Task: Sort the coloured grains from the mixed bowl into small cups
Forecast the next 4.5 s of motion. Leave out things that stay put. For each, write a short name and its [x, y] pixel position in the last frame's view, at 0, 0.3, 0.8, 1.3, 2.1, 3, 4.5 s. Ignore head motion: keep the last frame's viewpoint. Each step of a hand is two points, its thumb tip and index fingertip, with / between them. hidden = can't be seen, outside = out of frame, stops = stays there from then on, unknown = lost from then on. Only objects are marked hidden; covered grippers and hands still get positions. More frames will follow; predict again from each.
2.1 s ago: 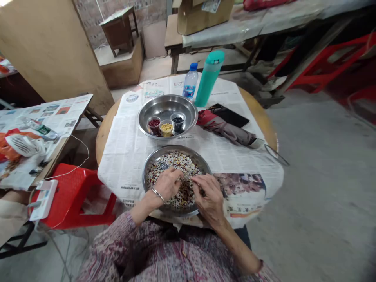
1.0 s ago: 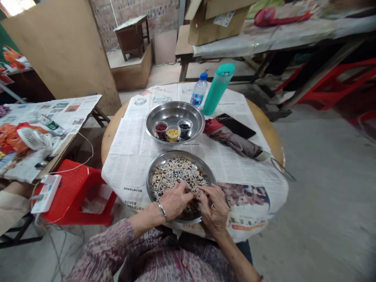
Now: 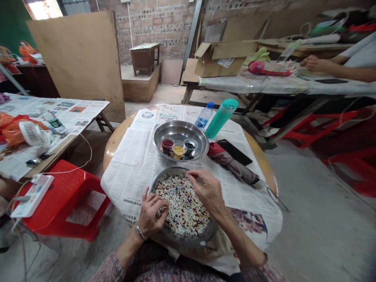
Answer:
left hand: [167, 206]/[168, 209] [166, 206]/[168, 208] [166, 207]/[168, 208] [167, 207]/[168, 208] [164, 203]/[167, 205] [164, 203]/[165, 196] [165, 202]/[167, 198]
right hand: [187, 175]/[186, 175] [177, 147]/[174, 148] [166, 143]/[164, 144] [167, 141]/[166, 143] [180, 194]/[177, 194] [186, 196]/[184, 190] [191, 192]/[184, 189]

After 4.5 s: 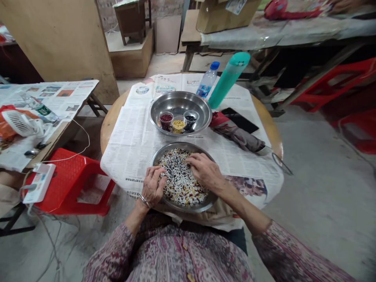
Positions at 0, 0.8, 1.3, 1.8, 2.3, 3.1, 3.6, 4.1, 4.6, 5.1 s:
left hand: [165, 177]/[167, 174] [165, 177]/[168, 174] [164, 177]/[166, 170] [164, 177]/[166, 170] [166, 177]/[166, 172] [178, 173]/[183, 169] [175, 171]/[177, 163] [182, 197]/[189, 194] [180, 177]/[179, 169] [194, 180]/[195, 179]
right hand: [192, 166]/[184, 163] [185, 184]/[178, 185] [184, 180]/[179, 182] [181, 187]/[177, 188] [192, 175]/[185, 174] [187, 173]/[180, 168] [187, 171]/[183, 165] [202, 188]/[189, 183] [202, 186]/[197, 184] [206, 185]/[203, 184]

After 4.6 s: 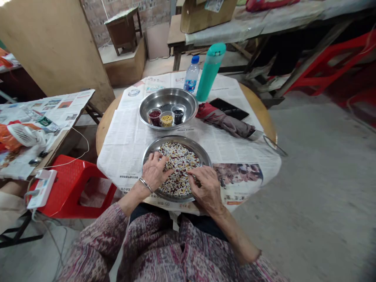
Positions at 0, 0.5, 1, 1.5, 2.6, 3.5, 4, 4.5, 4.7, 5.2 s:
left hand: [171, 169]/[170, 162] [185, 171]/[186, 170] [175, 176]/[188, 169] [176, 152]/[174, 151] [170, 159]/[175, 156] [177, 159]/[182, 160] [183, 185]/[190, 180] [191, 188]/[200, 172] [195, 177]/[199, 173] [168, 165]/[168, 156]
right hand: [192, 175]/[187, 174] [196, 174]/[193, 173] [202, 172]/[196, 169] [201, 173]/[195, 170] [200, 172]/[195, 171] [200, 172]/[195, 170] [200, 172]/[195, 171] [203, 172]/[198, 169] stops

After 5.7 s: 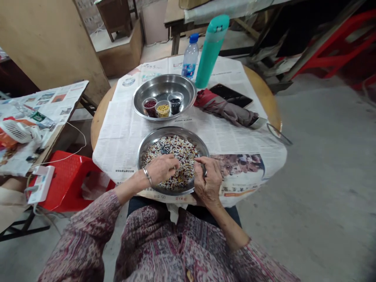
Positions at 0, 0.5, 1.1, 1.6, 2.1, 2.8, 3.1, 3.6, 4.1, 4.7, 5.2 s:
left hand: [174, 169]/[177, 170] [173, 167]/[177, 167] [179, 168]/[184, 169] [177, 163]/[186, 158] [153, 164]/[157, 166] [151, 166]/[154, 165] [152, 165]/[153, 163] [156, 168]/[154, 173] [155, 167]/[154, 172] [157, 168]/[154, 172] [153, 166]/[154, 171]
right hand: [197, 165]/[194, 161] [196, 165]/[193, 162] [197, 165]/[193, 162] [197, 165]/[193, 161] [189, 167]/[186, 166] [160, 151]/[157, 148] [162, 169]/[160, 169] [178, 161]/[175, 158] [177, 162]/[173, 166] [165, 170]/[162, 171] [163, 166]/[157, 163]

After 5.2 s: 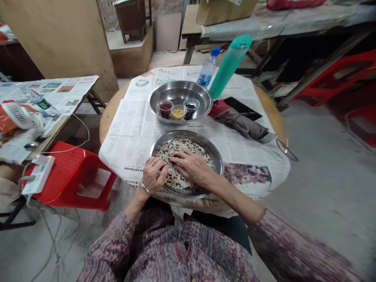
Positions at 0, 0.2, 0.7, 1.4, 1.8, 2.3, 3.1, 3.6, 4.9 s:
right hand: [175, 167]/[169, 164] [164, 173]/[158, 163] [190, 153]/[187, 154] [177, 148]/[172, 145] [173, 175]/[173, 174] [191, 166]/[189, 167] [192, 146]/[187, 144] [173, 182]/[170, 180] [190, 170]/[184, 172]

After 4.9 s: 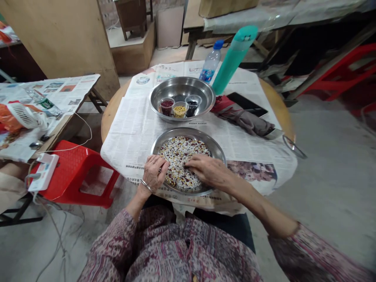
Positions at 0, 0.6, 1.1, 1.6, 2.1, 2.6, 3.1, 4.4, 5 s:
left hand: [168, 162]/[167, 170] [167, 162]/[167, 167] [167, 162]/[167, 167] [167, 162]/[167, 168] [166, 162]/[166, 168] [165, 162]/[166, 168] [175, 177]/[172, 172] [184, 164]/[186, 166] [164, 155]/[167, 156]
right hand: [190, 167]/[185, 170] [179, 169]/[177, 171] [180, 149]/[177, 147] [187, 178]/[184, 179] [173, 173]/[169, 170] [170, 151]/[168, 147] [187, 173]/[184, 176] [208, 171]/[204, 171] [175, 172]/[166, 171]

